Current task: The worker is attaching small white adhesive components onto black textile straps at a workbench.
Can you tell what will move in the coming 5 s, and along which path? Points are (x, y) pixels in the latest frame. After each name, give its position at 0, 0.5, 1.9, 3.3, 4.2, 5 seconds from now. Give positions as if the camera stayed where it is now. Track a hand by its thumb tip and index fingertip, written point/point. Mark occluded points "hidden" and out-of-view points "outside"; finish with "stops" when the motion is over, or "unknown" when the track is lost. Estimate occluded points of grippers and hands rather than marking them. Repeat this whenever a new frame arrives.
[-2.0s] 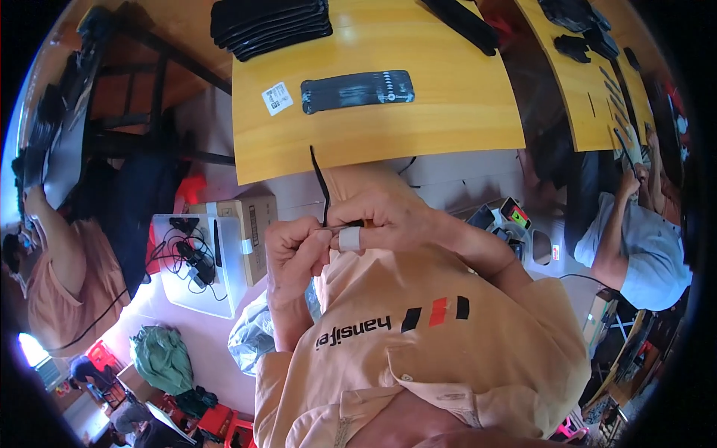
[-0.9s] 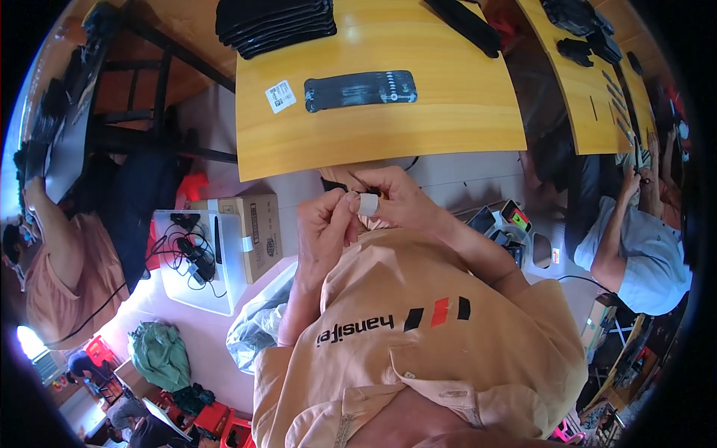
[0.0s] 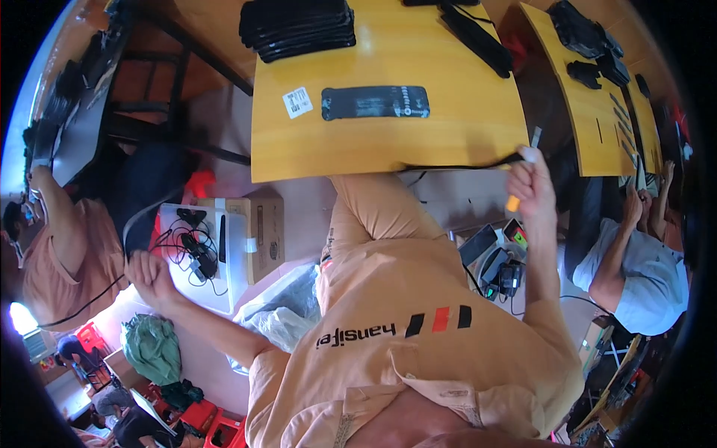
black strap with white logo: (133, 218) (169, 181) (329, 169) (380, 117) stops
black strap with white logo: (467, 167) (512, 106) (484, 109) stops
small metal tool with orange handle: (524, 170) (560, 136) (385, 201) (450, 120) (445, 117) (444, 117)
left hand: (132, 249)/(138, 268) (138, 230)/(150, 256) (302, 191)/(335, 183) (321, 117)/(321, 117) stops
right hand: (522, 146)/(519, 162) (541, 132)/(546, 140) (361, 216)/(360, 219) (430, 123)/(431, 122) stops

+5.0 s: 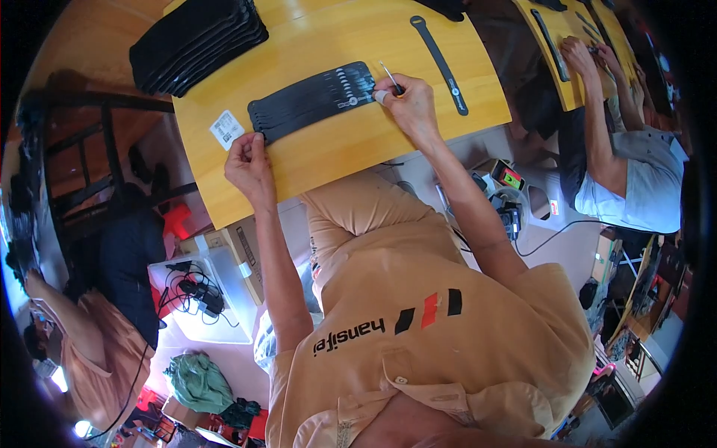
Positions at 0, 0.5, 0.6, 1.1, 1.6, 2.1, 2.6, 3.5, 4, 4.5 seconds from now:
black strap with white logo: (441, 64) (441, 64) (441, 64) (441, 64) (441, 64) (441, 64) (441, 64) (436, 60) (355, 168) (336, 168)
small metal tool with orange handle: (395, 85) (395, 84) (395, 84) (395, 85) (394, 84) (393, 84) (394, 80) (470, 84) (422, 156) (434, 138)
left hand: (259, 134)/(261, 136) (258, 135)/(260, 135) (258, 135)/(260, 135) (258, 133)/(259, 135) (258, 133)/(258, 135) (258, 134)/(257, 137) (258, 130)/(254, 133) (302, 145)/(264, 126) (389, 177)/(390, 166) (312, 165)/(321, 154)
right hand: (380, 93)/(380, 90) (379, 93)/(380, 90) (380, 93)/(381, 90) (380, 92)/(379, 90) (380, 92)/(380, 90) (379, 92)/(380, 90) (385, 90)/(385, 88) (460, 89)/(466, 87) (411, 168)/(406, 158) (416, 157)/(410, 151)

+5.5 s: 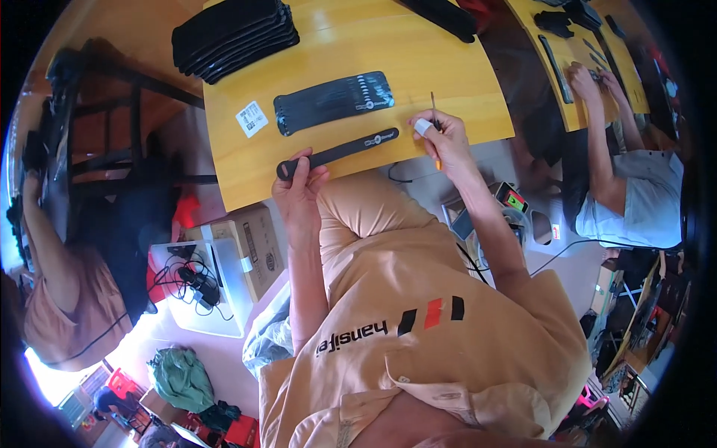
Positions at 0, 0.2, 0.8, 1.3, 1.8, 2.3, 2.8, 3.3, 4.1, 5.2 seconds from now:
black strap with white logo: (338, 151) (338, 155) (340, 158) (342, 138) (342, 117) stops
small metal tool with orange handle: (436, 128) (423, 129) (417, 137) (422, 119) (413, 102) (414, 100) (415, 98) (414, 98) (414, 98) (407, 96)
left hand: (304, 159)/(306, 150) (304, 161)/(307, 152) (303, 163)/(309, 153) (286, 151)/(286, 145) (284, 127)/(283, 127) stops
right hand: (415, 126)/(407, 123) (408, 131)/(402, 125) (400, 143)/(396, 142) (403, 122)/(401, 125) (396, 105)/(398, 108) stops

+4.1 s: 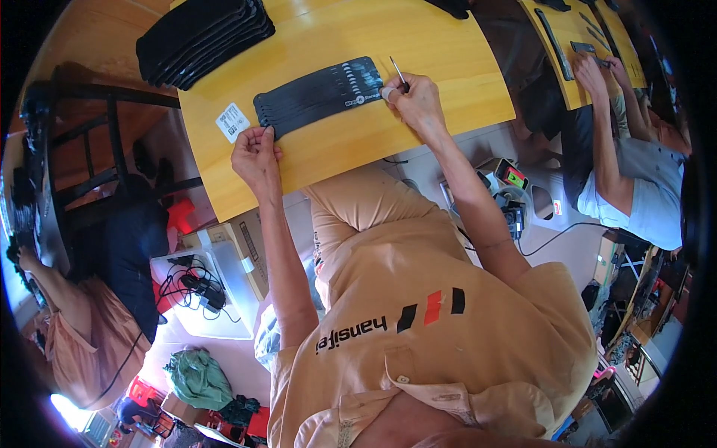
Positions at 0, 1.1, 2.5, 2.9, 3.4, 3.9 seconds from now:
small metal tool with orange handle: (403, 83) (396, 80) (410, 69) (408, 71) (408, 69) (346, 50)
left hand: (270, 127)/(267, 130) (269, 126)/(267, 131) (347, 99)/(315, 73) (371, 100)/(336, 66) unknown
right hand: (385, 92)/(390, 95) (385, 89)/(389, 91) (411, 75)/(416, 73) (412, 80)/(417, 74) (410, 78)/(414, 73) (347, 53)/(351, 50)

